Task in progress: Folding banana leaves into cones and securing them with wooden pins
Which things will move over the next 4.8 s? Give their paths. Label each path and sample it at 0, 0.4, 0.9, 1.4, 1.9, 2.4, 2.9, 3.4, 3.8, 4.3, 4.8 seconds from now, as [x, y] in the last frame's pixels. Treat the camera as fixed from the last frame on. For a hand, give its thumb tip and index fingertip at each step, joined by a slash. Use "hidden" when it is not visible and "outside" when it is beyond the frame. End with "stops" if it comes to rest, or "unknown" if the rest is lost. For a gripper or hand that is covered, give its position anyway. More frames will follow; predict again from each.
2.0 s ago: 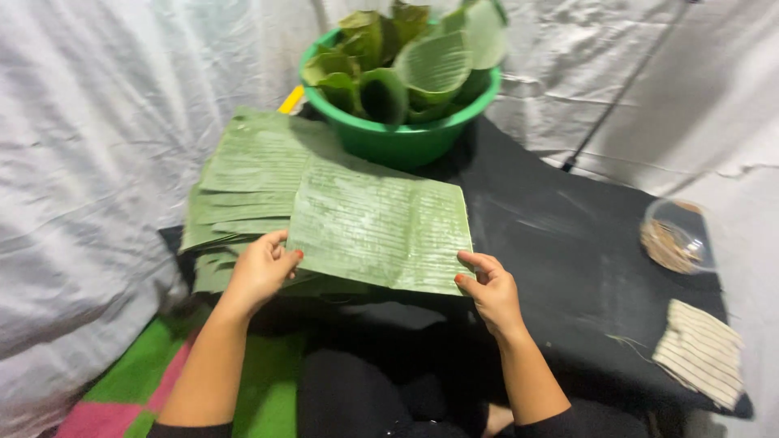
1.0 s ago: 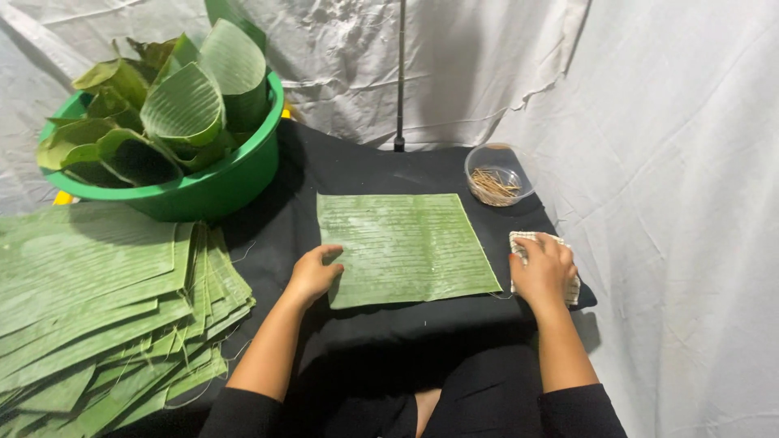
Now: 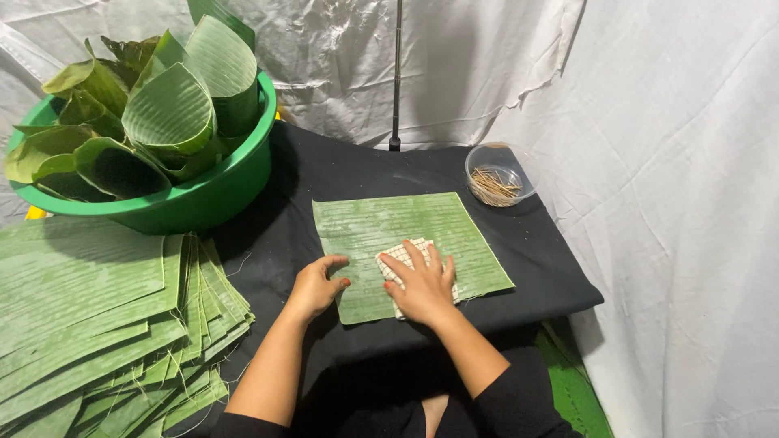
white checkered cloth: [416, 275] [490, 263] [414, 265] [449, 255] [465, 235] [388, 233] [444, 209] [449, 216] [402, 268] [484, 267] [412, 286]
left hand: [348, 286]/[347, 264] [350, 286]/[350, 265] [349, 285]/[351, 278] stops
right hand: [388, 285]/[382, 259] [471, 261]/[464, 243] [391, 264]/[382, 243] [426, 250]/[421, 234] [446, 229]/[440, 212] [369, 232]/[359, 217] [426, 201]/[422, 188] [430, 207]/[426, 195] [378, 261]/[371, 247] [460, 259]/[459, 242] [386, 282]/[380, 267]

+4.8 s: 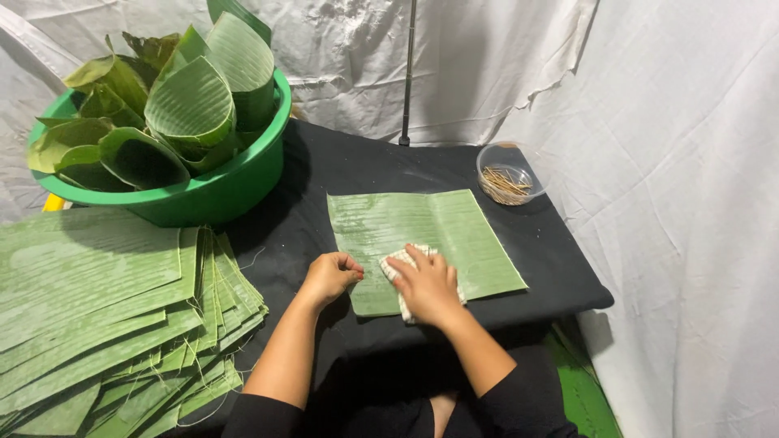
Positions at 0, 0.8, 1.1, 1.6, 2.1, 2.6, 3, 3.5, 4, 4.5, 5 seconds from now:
white checkered cloth: [421, 281] [460, 260] [420, 275] [426, 276] [420, 274] [354, 273] [420, 265] [371, 262] [415, 246] [343, 239] [413, 237]
left hand: [361, 280]/[361, 274] [363, 279]/[363, 274] [362, 280]/[363, 274] [361, 277]/[361, 271] [463, 289]/[454, 266] [388, 277]/[383, 259] [457, 273]/[452, 252] [411, 266]/[404, 249] [449, 262]/[446, 241] [377, 239]/[371, 223] [447, 249]/[444, 230]
right hand: [396, 276]/[389, 262] [449, 248]/[445, 237] [425, 255]/[426, 244] [495, 254]/[499, 240] [492, 256]/[492, 246] [490, 256]/[490, 246] [489, 255]/[490, 247] [489, 257]/[490, 248] stops

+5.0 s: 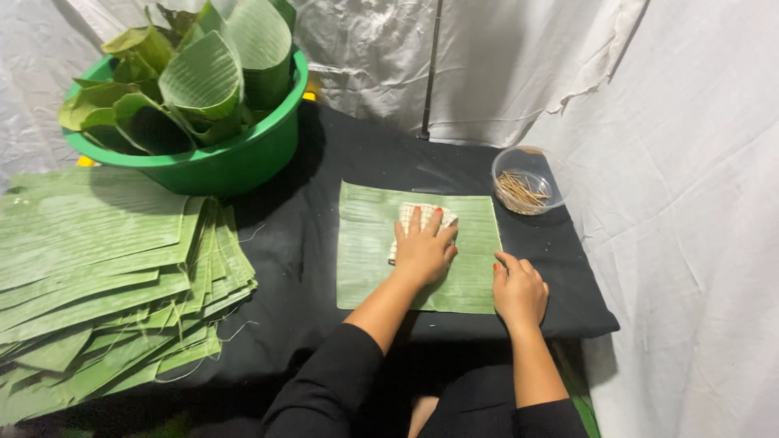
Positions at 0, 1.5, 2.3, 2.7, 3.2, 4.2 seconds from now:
white checkered cloth: [424, 234] [344, 203] [395, 271] [356, 272] [407, 241] [289, 243]
left hand: [454, 249]/[454, 230] [371, 206]/[369, 191] [437, 287]/[426, 258] [385, 282]/[383, 257] [439, 252]/[439, 232] [318, 244]/[316, 223]

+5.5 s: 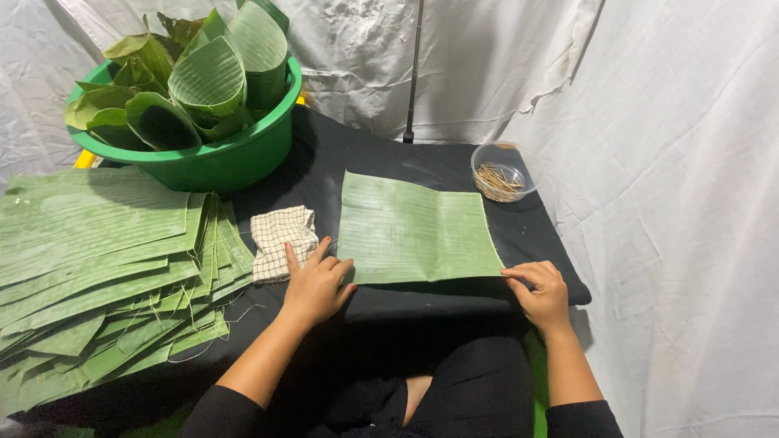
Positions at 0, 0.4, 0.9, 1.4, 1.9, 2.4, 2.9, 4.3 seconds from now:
rectangular banana leaf sheet: [416, 234] [426, 233] [450, 211] [408, 250] [416, 254] [413, 254] [417, 236] [417, 236]
white checkered cloth: [284, 243] [284, 243] [284, 243] [284, 243] [284, 243] [284, 243] [287, 226] [364, 240]
left hand: [351, 286]/[350, 264] [342, 265]/[346, 265] [339, 160]/[346, 156] [342, 191]/[344, 192] [340, 202]/[345, 204] [351, 214]/[349, 193] [307, 253]/[303, 221] [386, 241]/[379, 230]
right hand: [506, 277]/[502, 274] [527, 272]/[523, 271] [581, 172]/[583, 164] [469, 241]/[476, 203] [484, 230]/[479, 219] [483, 237]/[486, 225] [465, 251]/[468, 229] [474, 254]/[471, 234]

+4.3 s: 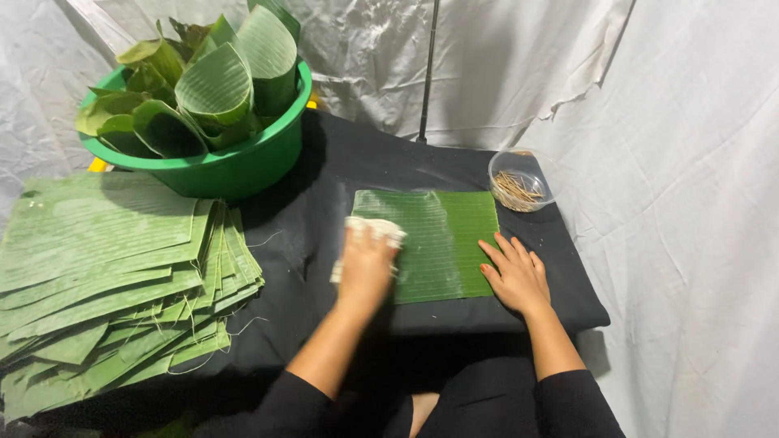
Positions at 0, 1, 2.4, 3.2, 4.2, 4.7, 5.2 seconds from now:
white checkered cloth: [369, 251] [430, 241] [350, 207] [349, 249] [451, 272] [474, 240] [487, 244]
left hand: [392, 251]/[386, 239] [466, 263]/[454, 234] [370, 210]/[360, 194] [367, 261]/[355, 236] [378, 264]/[372, 237] stops
right hand: [485, 266]/[482, 244] [485, 263]/[481, 242] [481, 268]/[479, 246] [481, 266]/[479, 245] [419, 267]/[427, 240] [465, 242]/[465, 217] [462, 242]/[459, 221]

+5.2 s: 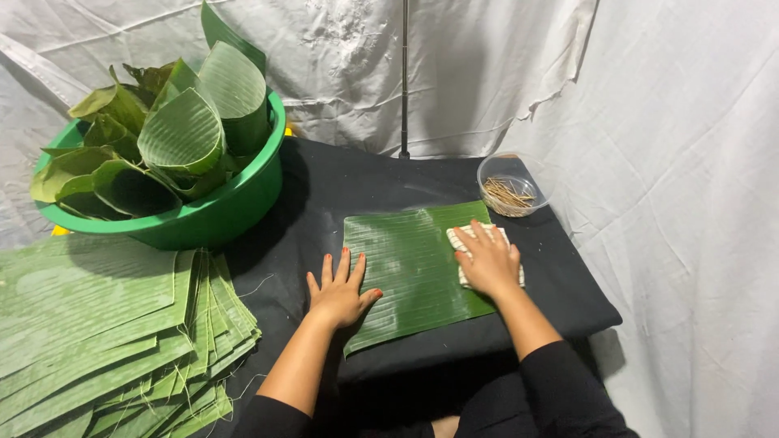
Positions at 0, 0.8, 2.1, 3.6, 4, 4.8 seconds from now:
white checkered cloth: [486, 255] [465, 224] [414, 271] [553, 265] [562, 273] [562, 279]
left hand: [376, 289]/[361, 258] [376, 290]/[360, 260] [376, 288]/[361, 258] [385, 294]/[367, 262] [372, 350]/[375, 291] [351, 294]/[364, 285]
right hand: [460, 253]/[454, 232] [443, 225]/[437, 209] [388, 283]/[383, 257] [533, 264]/[533, 247] [531, 275]/[527, 263] [496, 312]/[499, 282]

